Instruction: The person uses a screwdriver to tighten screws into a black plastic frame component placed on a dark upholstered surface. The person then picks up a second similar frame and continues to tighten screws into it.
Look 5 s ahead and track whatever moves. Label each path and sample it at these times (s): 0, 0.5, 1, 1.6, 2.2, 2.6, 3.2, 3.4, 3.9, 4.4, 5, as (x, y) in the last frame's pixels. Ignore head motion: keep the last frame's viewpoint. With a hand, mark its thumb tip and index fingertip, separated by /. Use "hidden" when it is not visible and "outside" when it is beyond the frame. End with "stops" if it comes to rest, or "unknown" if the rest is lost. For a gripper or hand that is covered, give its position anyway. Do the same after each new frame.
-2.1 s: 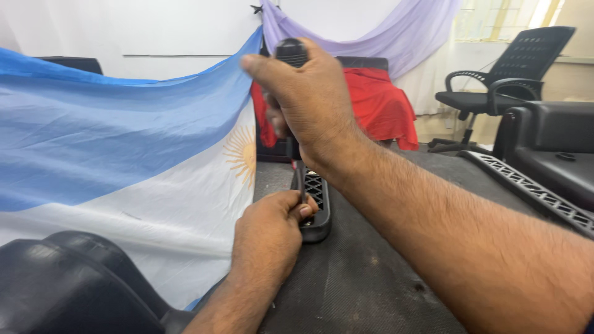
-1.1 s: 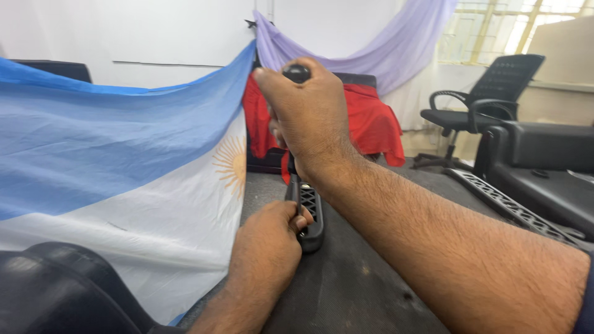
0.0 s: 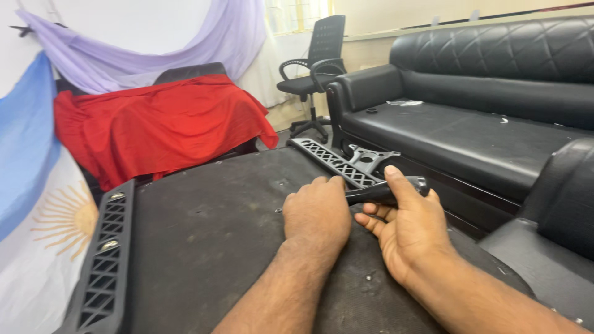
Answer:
black-handled screwdriver: (362, 195) (484, 196) (565, 204) (526, 200) (509, 152) (279, 117) (81, 202) (99, 192) (56, 159) (78, 190) (93, 202)
long metal screw: hidden hidden hidden outside outside (495, 164) (170, 180) (150, 185) (106, 179) (131, 189) (145, 193)
left hand: (335, 197)/(336, 194) (464, 209)/(452, 203) (536, 200)/(531, 204) (504, 205)/(494, 207) (478, 144)/(481, 143) (276, 132)/(267, 124) (106, 214)/(110, 224) (113, 198)/(119, 207) (74, 180)/(75, 187) (109, 205)/(104, 208) (141, 222)/(114, 231)
right hand: (391, 167)/(391, 178) (527, 167)/(511, 180) outside outside outside (498, 174)/(505, 155) (182, 179)/(179, 174) (161, 184)/(158, 179) (108, 166)/(114, 164) (132, 179)/(142, 177) (143, 175)/(153, 178)

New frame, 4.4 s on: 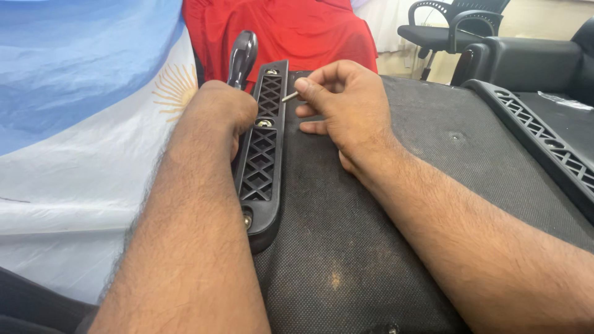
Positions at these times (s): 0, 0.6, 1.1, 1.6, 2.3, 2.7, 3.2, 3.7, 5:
black-handled screwdriver: (237, 82) (246, 98) (258, 104) (237, 98) (245, 94) (246, 99) (247, 104) (223, 89) (257, 108)
long metal screw: (291, 96) (294, 105) (289, 109) (275, 99) (263, 117) (265, 118) (265, 121) (273, 123) (281, 127)
left hand: (260, 107)/(249, 108) (283, 133)/(252, 134) (284, 131)/(246, 128) (252, 109)/(246, 117) (252, 106)/(246, 111) (243, 107)/(240, 110) (238, 110)/(236, 111) (234, 110)/(227, 108) (272, 122)/(246, 128)
right hand: (299, 84)/(305, 85) (300, 84)/(305, 91) (295, 90)/(299, 95) (275, 83)/(280, 85) (257, 112)/(269, 110) (262, 114)/(269, 109) (260, 117)/(285, 117) (270, 121)/(273, 118) (276, 122)/(279, 124)

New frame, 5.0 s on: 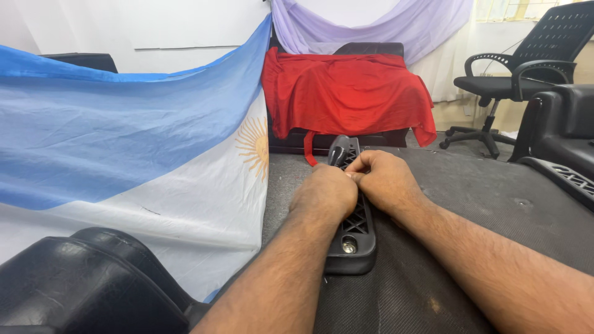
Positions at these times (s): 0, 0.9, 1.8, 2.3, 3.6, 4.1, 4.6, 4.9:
black-handled screwdriver: (335, 165) (352, 128) (424, 88) (417, 89) (403, 153) (413, 143) (434, 78) (390, 100)
black plastic lattice armrest: (357, 206) (357, 206) (364, 194) (364, 189) (361, 191) (365, 193) (360, 191) (358, 194)
left hand: (349, 177)/(323, 180) (359, 144)/(336, 135) (377, 170)/(353, 161) (365, 166)/(355, 166) (344, 174)/(356, 166) (351, 173)/(355, 161) (351, 170)/(354, 166) (350, 171)/(354, 170)
right hand: (350, 176)/(351, 177) (355, 162)/(361, 163) (445, 69)/(515, 10) (427, 70)/(494, 3) (391, 168)/(378, 147) (391, 151)/(390, 129) (445, 65)/(505, 2) (394, 81)/(430, 11)

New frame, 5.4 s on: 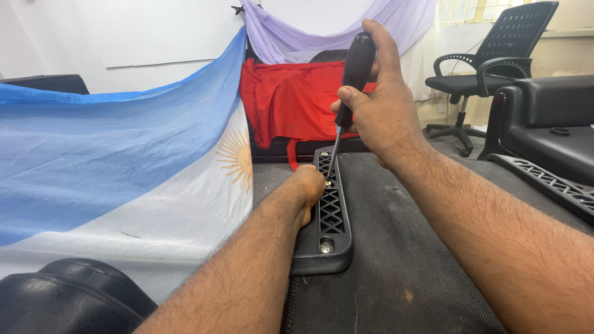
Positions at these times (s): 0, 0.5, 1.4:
black plastic lattice armrest: (330, 204) (334, 206) (350, 218)
left hand: (318, 185)/(328, 184) (316, 187)/(320, 179) (340, 157)/(333, 165)
right hand: (348, 89)/(371, 22) (337, 93)/(368, 25) (335, 120)/(370, 61)

